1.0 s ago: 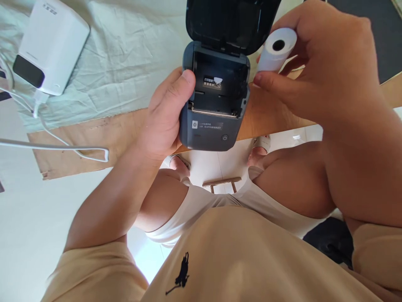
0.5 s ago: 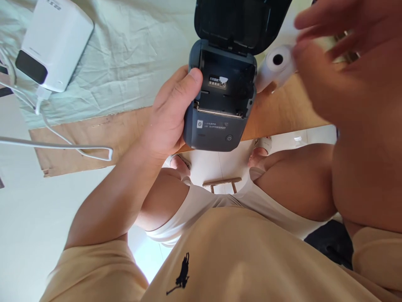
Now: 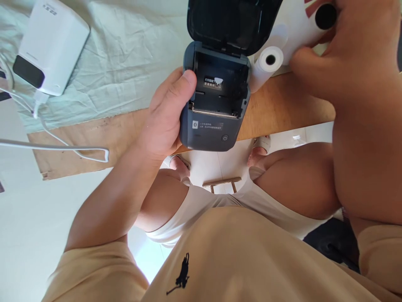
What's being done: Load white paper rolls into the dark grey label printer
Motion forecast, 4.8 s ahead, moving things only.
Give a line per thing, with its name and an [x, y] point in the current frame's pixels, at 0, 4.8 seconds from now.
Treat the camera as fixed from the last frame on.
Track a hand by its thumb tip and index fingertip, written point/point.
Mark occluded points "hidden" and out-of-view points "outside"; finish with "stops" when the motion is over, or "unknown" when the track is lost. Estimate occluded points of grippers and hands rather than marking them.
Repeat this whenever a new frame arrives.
left hand: [191, 65]/[205, 88] [206, 84]/[206, 69]
right hand: [300, 58]/[292, 11] [218, 98]/[245, 129]

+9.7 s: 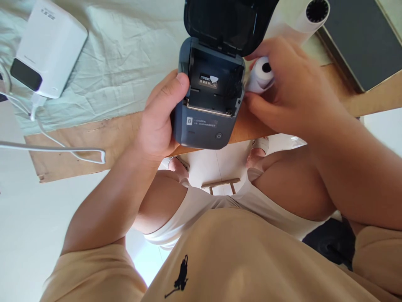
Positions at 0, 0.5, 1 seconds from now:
white paper roll with small core: [261, 74] [263, 71] [226, 62]
left hand: [187, 68]/[205, 83] [178, 68]/[198, 92] [179, 72]/[196, 91]
right hand: [252, 94]/[240, 59] [257, 93]/[246, 55] [234, 83]/[217, 46]

